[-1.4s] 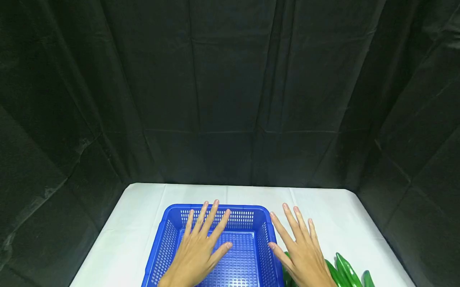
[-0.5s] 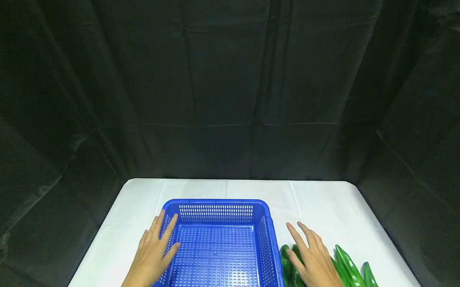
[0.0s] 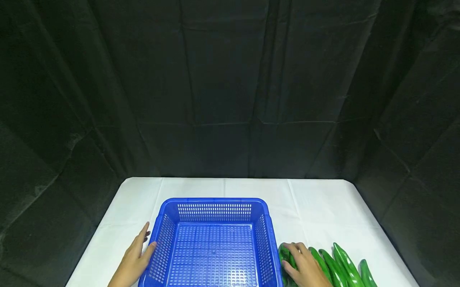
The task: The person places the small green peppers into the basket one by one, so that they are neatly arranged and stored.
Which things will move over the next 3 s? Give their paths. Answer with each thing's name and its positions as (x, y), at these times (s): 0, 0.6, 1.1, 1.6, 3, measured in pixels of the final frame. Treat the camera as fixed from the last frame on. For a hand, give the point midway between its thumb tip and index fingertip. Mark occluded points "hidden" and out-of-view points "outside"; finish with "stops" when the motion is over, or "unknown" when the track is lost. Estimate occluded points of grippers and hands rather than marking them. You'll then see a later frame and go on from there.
small green pepper: (285, 258) (282, 252) (280, 252) (282, 253) (271, 217)
right hand: (287, 248) (276, 253) (275, 258) (279, 252) (270, 214)

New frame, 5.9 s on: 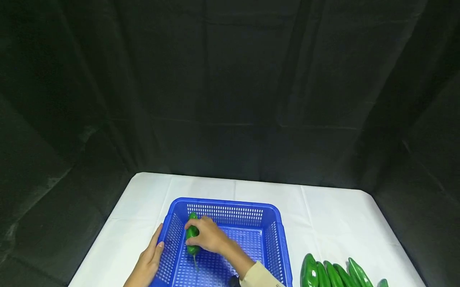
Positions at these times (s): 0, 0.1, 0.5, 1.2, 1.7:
small green pepper: (193, 235) (191, 236) (187, 240) (184, 245) (185, 243)
right hand: (196, 232) (195, 232) (192, 236) (194, 232) (206, 218)

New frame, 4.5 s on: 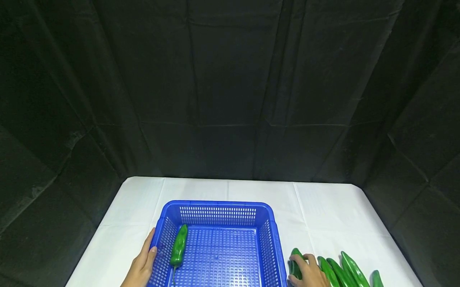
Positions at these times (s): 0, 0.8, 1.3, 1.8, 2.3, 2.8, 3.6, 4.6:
small green pepper: (295, 266) (304, 261) (306, 254) (309, 247) (301, 234) (288, 224) (264, 221) (235, 220)
right hand: (294, 263) (303, 254) (305, 246) (306, 236) (300, 224) (286, 215) (263, 213) (235, 214)

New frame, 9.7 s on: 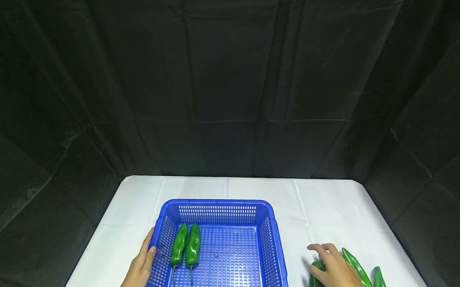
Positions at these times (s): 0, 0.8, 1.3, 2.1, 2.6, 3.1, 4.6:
small green pepper: (316, 276) (312, 277) (312, 276) (316, 271) (319, 264) (318, 254) (269, 221)
right hand: (311, 254) (310, 270) (310, 271) (313, 263) (317, 252) (315, 237) (268, 208)

